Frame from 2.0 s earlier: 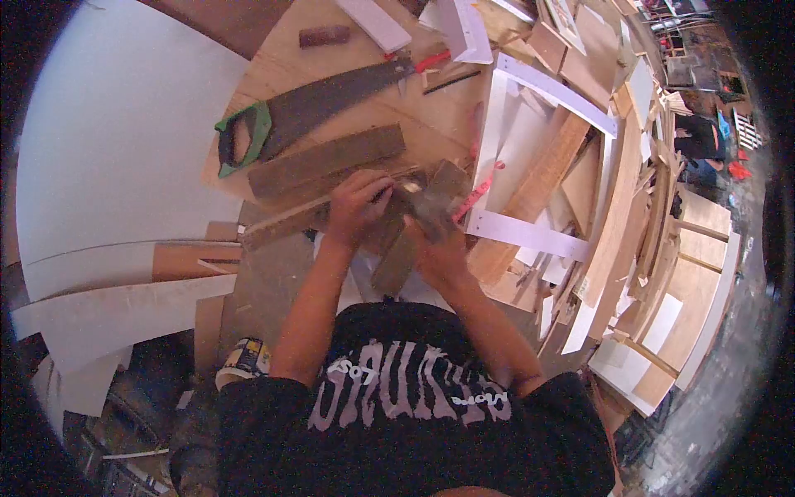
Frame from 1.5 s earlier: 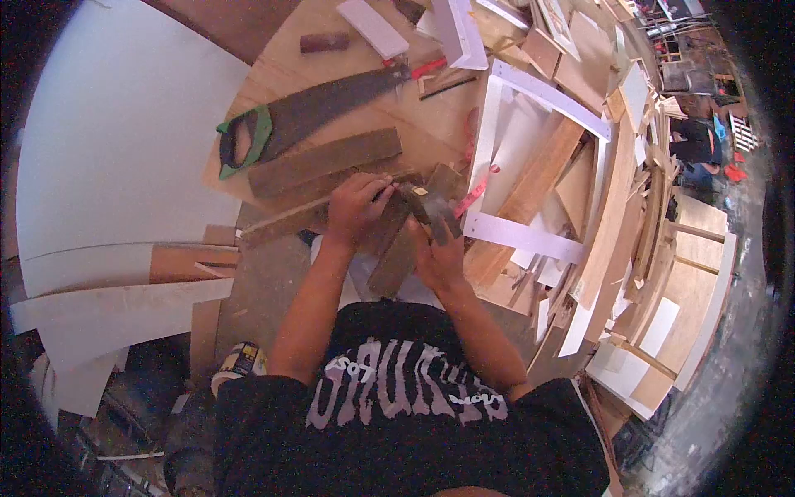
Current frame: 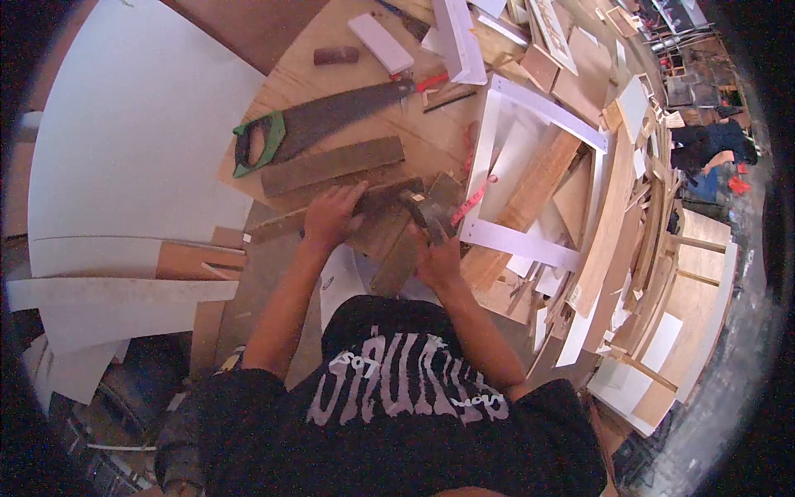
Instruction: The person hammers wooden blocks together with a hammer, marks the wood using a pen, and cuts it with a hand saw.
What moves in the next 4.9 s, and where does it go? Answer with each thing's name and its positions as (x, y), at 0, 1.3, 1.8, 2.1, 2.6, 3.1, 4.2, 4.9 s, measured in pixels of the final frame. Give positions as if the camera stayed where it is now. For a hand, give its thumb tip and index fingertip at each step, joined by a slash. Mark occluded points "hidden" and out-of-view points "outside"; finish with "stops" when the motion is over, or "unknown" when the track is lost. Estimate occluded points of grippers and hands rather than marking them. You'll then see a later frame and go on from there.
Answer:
claw hammer with wooden handle: (426, 219) (435, 216) (432, 202) (422, 211) (415, 193) (415, 203) (418, 206) (407, 191)
left hand: (361, 221)/(362, 183) (358, 202)/(354, 193) (356, 201)/(352, 193) (360, 207)/(353, 195) (358, 205)/(354, 192) (356, 202)/(352, 193) (361, 208)/(354, 194) (357, 210)/(354, 194)
right hand: (414, 226)/(420, 209) (413, 221)/(417, 205) (418, 230)/(413, 214) (406, 220)/(406, 198) (414, 205)/(414, 194) (403, 204)/(412, 199) (398, 201)/(404, 185) (393, 204)/(402, 202)

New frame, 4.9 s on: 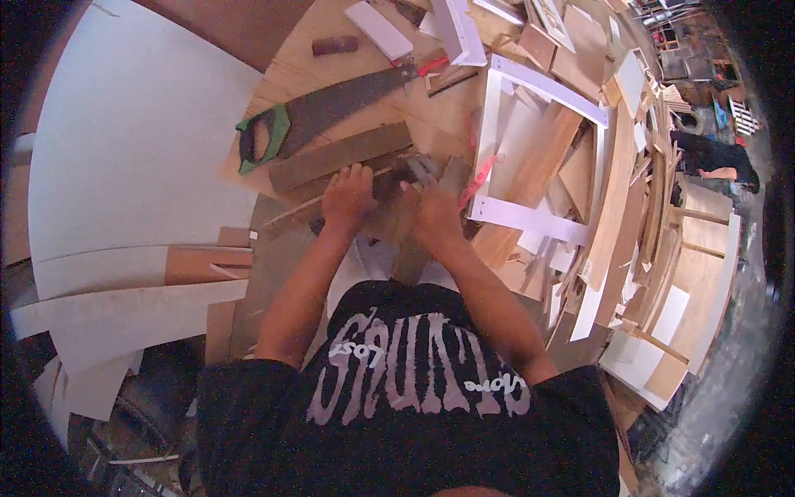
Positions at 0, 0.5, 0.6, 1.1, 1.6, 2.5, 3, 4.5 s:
claw hammer with wooden handle: (421, 174) (414, 183) (425, 182) (443, 231) (445, 266) (416, 219) (399, 192) (399, 192)
long weathered wooden block: (340, 204) (345, 200) (345, 199) (345, 202) (373, 193) (240, 177) (340, 173) (271, 287)
left hand: (368, 197)/(364, 180) (371, 195)/(365, 176) (371, 195)/(365, 177) (385, 200)/(375, 170) (360, 222)/(363, 170) (248, 236)/(181, 141) (336, 287)/(293, 157) (211, 261)/(219, 225)
right hand: (406, 188)/(413, 186) (402, 198)/(405, 183) (399, 196)/(405, 181) (421, 233)/(435, 229) (437, 262)/(430, 271) (385, 180)/(399, 169) (298, 279)/(335, 234) (358, 352)/(377, 325)

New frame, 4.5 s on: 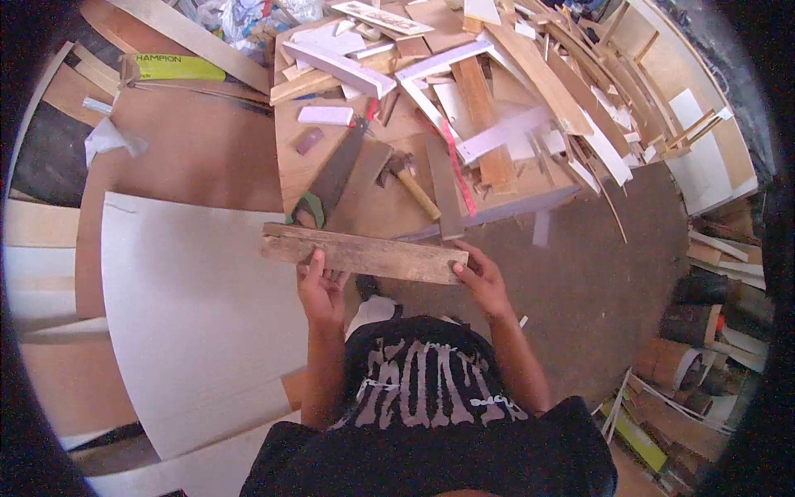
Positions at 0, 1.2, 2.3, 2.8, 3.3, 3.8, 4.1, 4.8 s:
long weathered wooden block: (365, 255) (367, 181) (368, 183) (366, 158) (373, 158) (371, 160) (360, 178) (355, 190)
left hand: (316, 252)/(311, 242) (338, 235)/(329, 237) (341, 237)/(320, 227) (368, 199)/(344, 169) (366, 200)/(347, 174) (360, 199)/(336, 174) (317, 235)/(306, 234) (349, 233)/(330, 231)
right hand: (454, 266)/(454, 245) (394, 131)/(403, 127) (426, 143)/(439, 125) (431, 205)/(444, 185) (437, 198)/(437, 194) (430, 195)/(434, 189) (381, 159)/(411, 142) (357, 160)/(397, 135)

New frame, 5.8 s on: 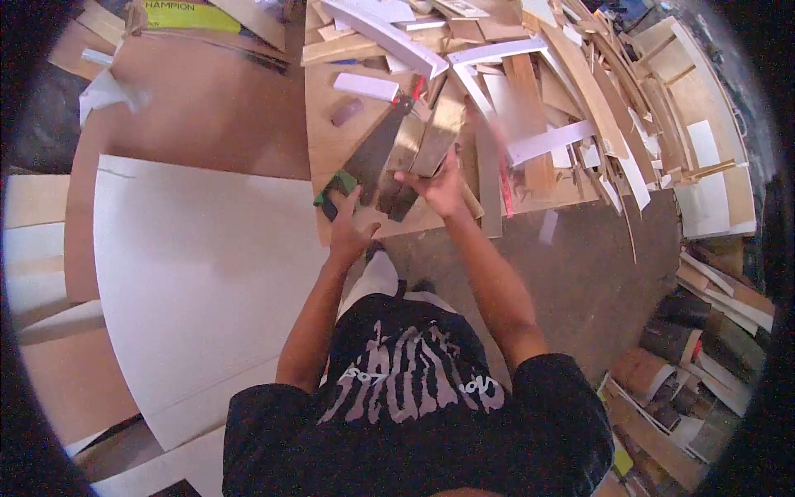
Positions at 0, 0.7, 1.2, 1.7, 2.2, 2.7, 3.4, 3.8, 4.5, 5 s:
long weathered wooden block: (437, 139) (422, 184) (414, 178) (412, 152) (385, 164) (401, 149) (411, 133) (407, 136) (396, 137) (383, 144)
shorter brown wooden block: (405, 155) (390, 185) (384, 183) (399, 178) (395, 190) (417, 177) (428, 159) (424, 161) (414, 161) (410, 165)
left hand: (377, 226)/(359, 188) (387, 210)/(388, 173) (403, 214)/(398, 174) (427, 181)/(406, 158) (416, 203)/(394, 197) (422, 194)/(383, 155) (402, 164)/(399, 149) (415, 183)/(398, 140) (420, 177)/(392, 137) (414, 182)/(385, 149)
right hand: (398, 174)/(426, 133) (383, 208)/(400, 159) (386, 205)/(395, 156) (395, 195)/(429, 134) (409, 192)/(419, 137) (430, 188)/(414, 134) (410, 182)/(447, 128) (401, 178)/(433, 145) (446, 174)/(446, 144) (430, 103)/(428, 97)

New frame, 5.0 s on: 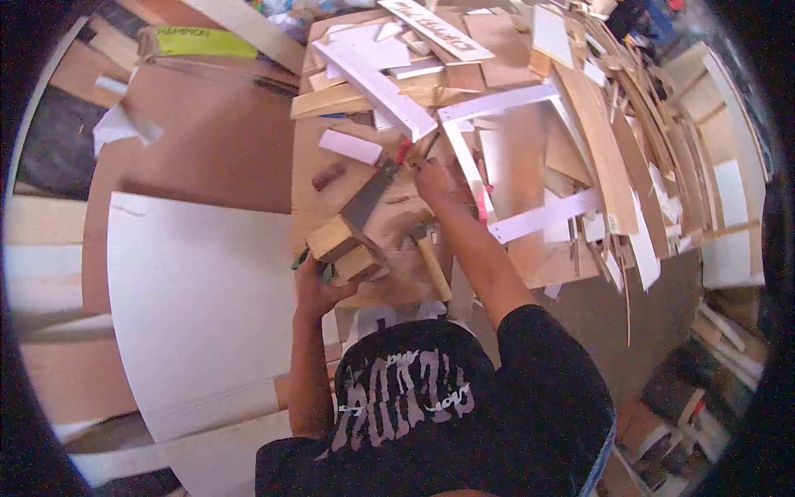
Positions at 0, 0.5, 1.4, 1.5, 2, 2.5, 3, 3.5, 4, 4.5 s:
long weathered wooden block: (333, 239) (342, 249) (357, 241) (357, 241) (355, 243) (357, 244) (350, 247) (356, 244) stops
shorter brown wooden block: (356, 263) (361, 272) (370, 266) (370, 266) (369, 267) (370, 267) (363, 270) (369, 267) stops
thin black pen: (431, 145) (425, 163) (389, 303) (385, 305) (378, 305) (384, 301) (392, 307) (380, 298) (434, 259) (389, 288)
right hand: (412, 169)/(412, 161) (423, 177)/(431, 178) (402, 315)/(397, 298) (396, 317)/(391, 300) (390, 318)/(388, 300) (400, 311)/(399, 295) (404, 317)/(401, 300) (394, 311)/(394, 296) (443, 275)/(443, 260) (409, 297)/(401, 283)

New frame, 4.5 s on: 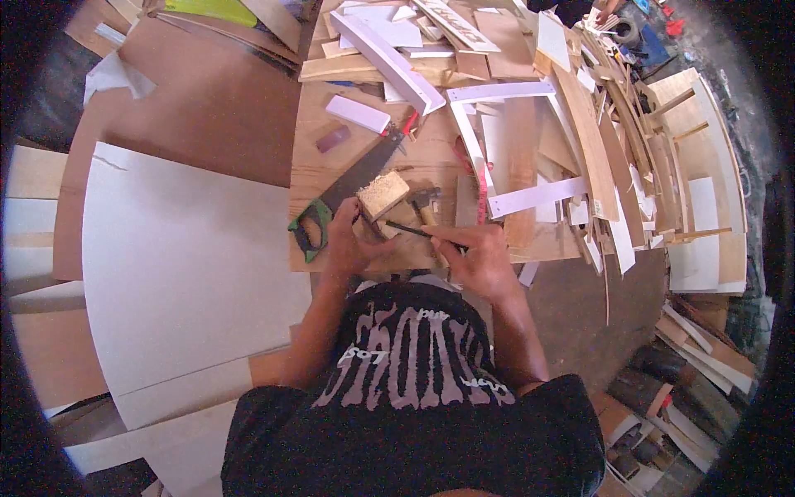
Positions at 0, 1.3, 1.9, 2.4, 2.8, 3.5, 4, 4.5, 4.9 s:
long weathered wooden block: (383, 195) (385, 198) (378, 194) (377, 198) (378, 196) (378, 193) (377, 190) (362, 180) (291, 189)
shorter brown wooden block: (396, 220) (400, 221) (394, 219) (392, 222) (393, 219) (395, 217) (397, 215) (404, 208) (399, 195)
thin black pen: (422, 234) (432, 241) (442, 236) (459, 210) (432, 241) (455, 199) (452, 183) (452, 183) hidden
left hand: (393, 233)/(369, 204) (398, 236)/(372, 202) (394, 233)/(368, 202) (395, 238)/(368, 204) (395, 235)/(368, 201) (398, 233)/(371, 200) (402, 230)/(372, 198) (356, 199)/(345, 182) (276, 184)/(276, 174)
right hand: (442, 243)/(435, 229) (448, 248)/(442, 232) (459, 239)/(455, 226) (463, 220)/(461, 207) (446, 248)/(440, 234) (461, 211)/(464, 196) (395, 242)/(408, 201) (389, 218)/(416, 189) (397, 175)/(438, 159)

